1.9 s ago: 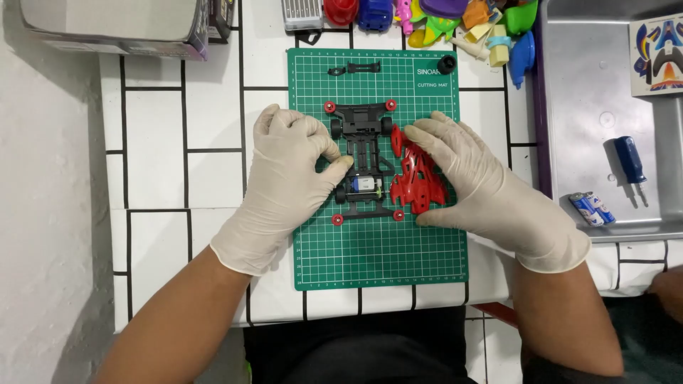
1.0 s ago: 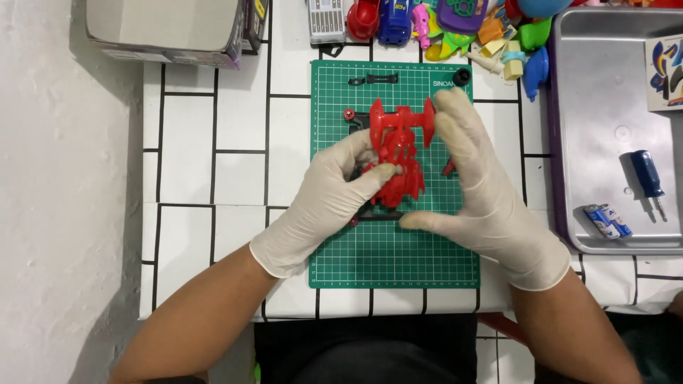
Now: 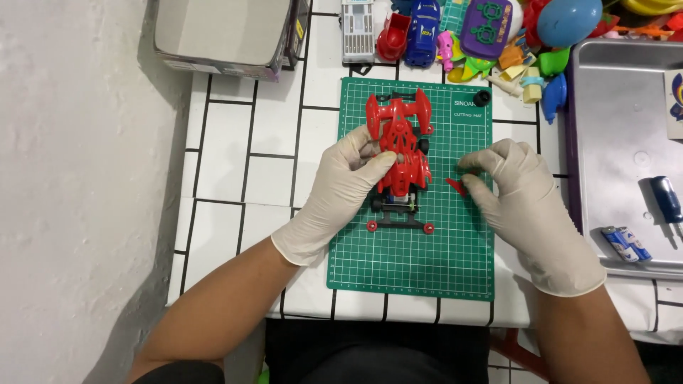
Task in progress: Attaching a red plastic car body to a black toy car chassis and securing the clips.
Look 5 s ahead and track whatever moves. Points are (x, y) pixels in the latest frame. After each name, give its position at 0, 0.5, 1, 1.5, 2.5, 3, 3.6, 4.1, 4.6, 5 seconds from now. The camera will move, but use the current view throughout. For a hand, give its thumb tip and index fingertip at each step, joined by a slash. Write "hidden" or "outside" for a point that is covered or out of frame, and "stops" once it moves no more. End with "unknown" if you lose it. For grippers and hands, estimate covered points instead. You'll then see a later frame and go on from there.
small red spoiler piece: (457, 187) (463, 190) (457, 183) (430, 205) (423, 201) (423, 201) (412, 201) (422, 204) hidden hidden
left hand: (396, 153)/(402, 126) (397, 153)/(403, 127) (400, 156)/(404, 132) (408, 155)/(403, 140) (403, 150)/(398, 134) (401, 150)/(396, 133) (396, 149)/(390, 134) (407, 160)/(398, 140) (414, 168)/(405, 146) (417, 170)/(406, 149)
right hand: (467, 177)/(464, 166) (451, 194)/(446, 184) (452, 191)/(444, 168) (425, 209)/(429, 188) (428, 200)/(424, 180) (426, 189)/(417, 177) (419, 191)/(410, 180) (427, 190)/(432, 178) (433, 187)/(433, 190) (431, 189)/(432, 195)

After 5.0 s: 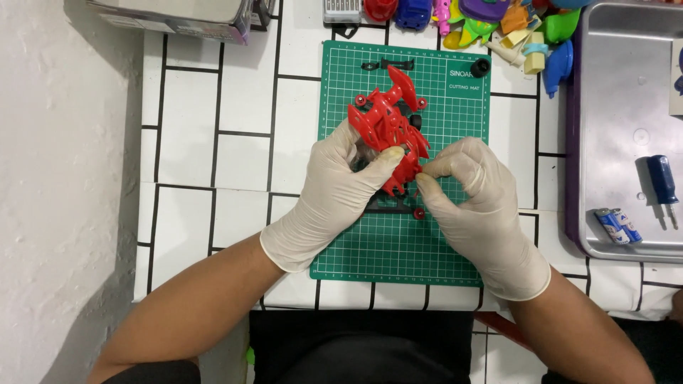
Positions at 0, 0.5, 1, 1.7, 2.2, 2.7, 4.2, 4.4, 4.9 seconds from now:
red plastic car body: (390, 130) (404, 139) (385, 116) (400, 140) (404, 143) (397, 141) (388, 144) stops
black toy car chassis: (390, 162) (390, 162) (390, 162) (390, 162) (390, 162) (390, 162) (390, 162) (390, 162) (387, 149)
small red spoiler piece: hidden hidden (407, 187) (393, 206) (414, 205) (400, 198) (392, 192) stops
left hand: (407, 151)/(395, 126) (411, 163)/(404, 141) (394, 120)/(385, 103) (400, 142)/(402, 115) (388, 184)/(389, 132) (387, 191)/(394, 145) (384, 182)/(373, 141) (384, 182)/(371, 138) (384, 203)/(385, 72)
right hand: (422, 171)/(423, 178) (422, 179)/(423, 186) (443, 160)/(446, 147) (406, 192)/(418, 148) (424, 188)/(430, 153) (413, 188)/(417, 158) (409, 183)/(406, 163) (410, 184)/(407, 160) (408, 206)/(412, 88)

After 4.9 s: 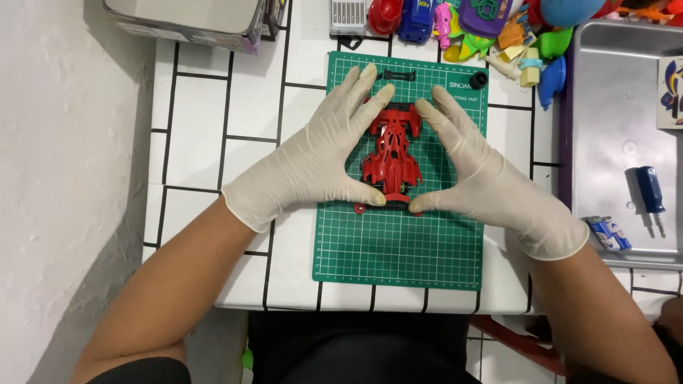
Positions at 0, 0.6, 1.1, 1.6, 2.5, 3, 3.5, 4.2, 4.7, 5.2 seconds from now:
red plastic car body: (392, 153) (392, 156) (391, 157) (391, 157) (394, 157) (398, 153) (400, 159) (401, 155) (396, 147) (384, 138)
black toy car chassis: (391, 156) (392, 163) (392, 164) (392, 167) (394, 167) (397, 161) (391, 161) (389, 156) (387, 154) (379, 146)
small red spoiler piece: (396, 198) (394, 204) (390, 204) (391, 205) (394, 203) (391, 204) (393, 213) (397, 214) (400, 207) (401, 197)
left hand: (387, 207)/(391, 83) (380, 203)/(388, 97) (383, 204)/(387, 97) (384, 207)/(390, 99) (388, 201)/(389, 94) (388, 202)/(399, 90) (377, 224)/(388, 81) (393, 161)/(397, 103) (392, 143)/(384, 98) (382, 134)/(374, 98)
right hand: (410, 211)/(416, 99) (413, 205)/(408, 109) (409, 206)/(417, 102) (408, 209)/(414, 108) (408, 205)/(414, 110) (406, 209)/(426, 100) (409, 208)/(427, 105) (409, 205)/(430, 106) (411, 202)/(446, 95) (393, 207)/(392, 144)

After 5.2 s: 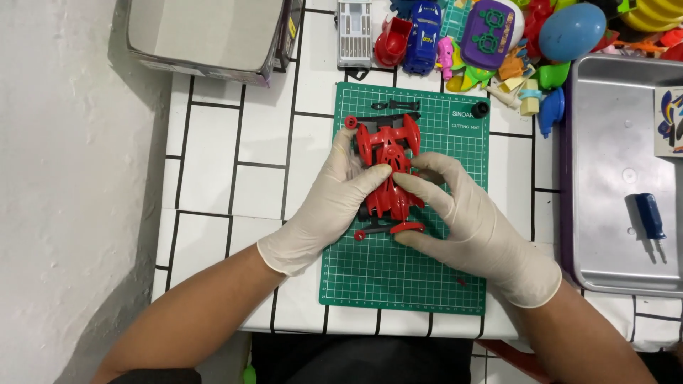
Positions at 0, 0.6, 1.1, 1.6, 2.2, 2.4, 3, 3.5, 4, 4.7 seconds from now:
red plastic car body: (390, 169) (392, 170) (391, 167) (356, 139) (349, 156) (379, 192) (382, 196) (382, 200) (383, 199) (377, 187)
black toy car chassis: (384, 174) (387, 175) (387, 175) (355, 147) (347, 165) (375, 201) (378, 205) (379, 207) (379, 205) (374, 195)
small red spoiler piece: (406, 226) (402, 225) (399, 225) (360, 198) (337, 212) (361, 248) (367, 255) (367, 257) (367, 255) (366, 244)
small red guide roller: (462, 281) (462, 281) (462, 281) (462, 281) (505, 303) (492, 274) (443, 164) (430, 165) (429, 164) (419, 147)
left hand: (387, 165)/(380, 130) (383, 161)/(382, 132) (387, 167)/(381, 133) (352, 130)/(347, 105) (351, 145)/(355, 120) (383, 185)/(385, 150) (383, 187)/(385, 159) (383, 189)/(386, 162) (385, 187)/(387, 160) (376, 174)/(377, 147)
right hand: (398, 234)/(397, 177) (390, 231)/(396, 170) (389, 232)/(395, 171) (504, 164)/(490, 146) (503, 305)/(509, 314) (504, 305)/(519, 323) (442, 170)/(442, 150) (429, 170)/(430, 159) (428, 170)/(429, 158) (430, 185)/(427, 181)

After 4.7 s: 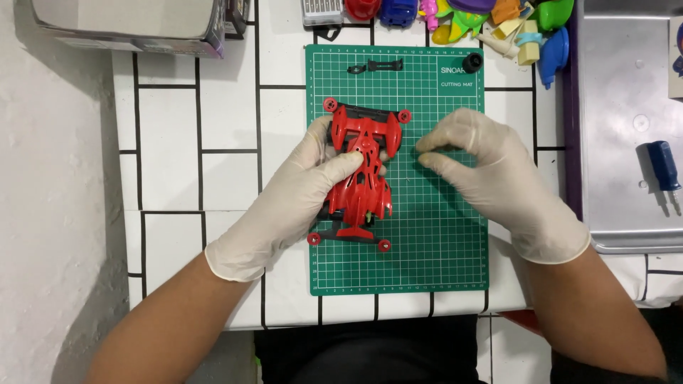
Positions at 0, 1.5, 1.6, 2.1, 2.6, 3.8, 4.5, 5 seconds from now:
red plastic car body: (362, 167) (385, 188) (385, 187) (386, 189) (387, 190) (383, 188) (381, 186) (374, 180)
black toy car chassis: (359, 176) (377, 194) (377, 194) (376, 194) (377, 195) (374, 193) (373, 191) (368, 187)
small red spoiler piece: (354, 233) (378, 254) (379, 254) (379, 251) (381, 251) (378, 251) (376, 251) (371, 247)
small red guide roller: (404, 116) (420, 138) (419, 138) (419, 139) (419, 138) (417, 138) (419, 138) (412, 130)
left hand: (358, 153)/(358, 121) (382, 182)/(380, 139) (383, 181)/(381, 144) (385, 185)/(382, 139) (387, 187)/(382, 142) (385, 184)/(382, 141) (381, 183)/(381, 144) (374, 173)/(370, 132)
right hand: (422, 159)/(417, 154) (428, 140)/(433, 139) (428, 139)/(434, 139) (428, 138)/(433, 141) (429, 138)/(438, 144) (427, 141)/(428, 140) (428, 141)/(431, 139) (427, 137)/(430, 113)

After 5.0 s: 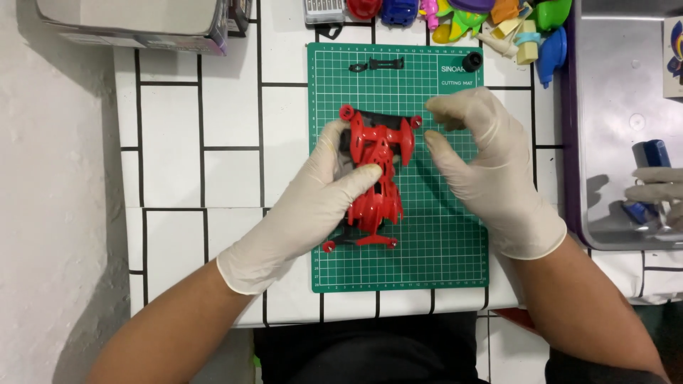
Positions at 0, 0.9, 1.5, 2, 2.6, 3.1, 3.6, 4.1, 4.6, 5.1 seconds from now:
red plastic car body: (377, 174) (316, 119) (385, 182) (392, 196) (393, 198) (392, 200) stops
black toy car chassis: (370, 180) (314, 128) (375, 188) (375, 195) stops
small red spoiler piece: (374, 240) (331, 187) (381, 248) (391, 253) stops
small red guide roller: (416, 122) (341, 46) (417, 130) hidden hidden hidden hidden hidden hidden hidden
left hand: (376, 166)/(372, 126) (306, 104)/(297, 71) (385, 171)/(380, 126) (399, 189)/(400, 144) (397, 190)/(401, 143) (397, 191)/(402, 152) (397, 190)/(397, 141) (399, 189)/(401, 155) (395, 190)/(399, 143) (401, 187)/(401, 147)
right hand: (429, 131)/(432, 107) (359, 127)/(344, 124) (419, 127)/(424, 125) (390, 135)/(394, 137) (381, 132)/(383, 133) (380, 129)/(382, 131) (382, 127)/(390, 135) (386, 133)/(389, 123) (379, 133)/(384, 135) (376, 139)/(385, 139)

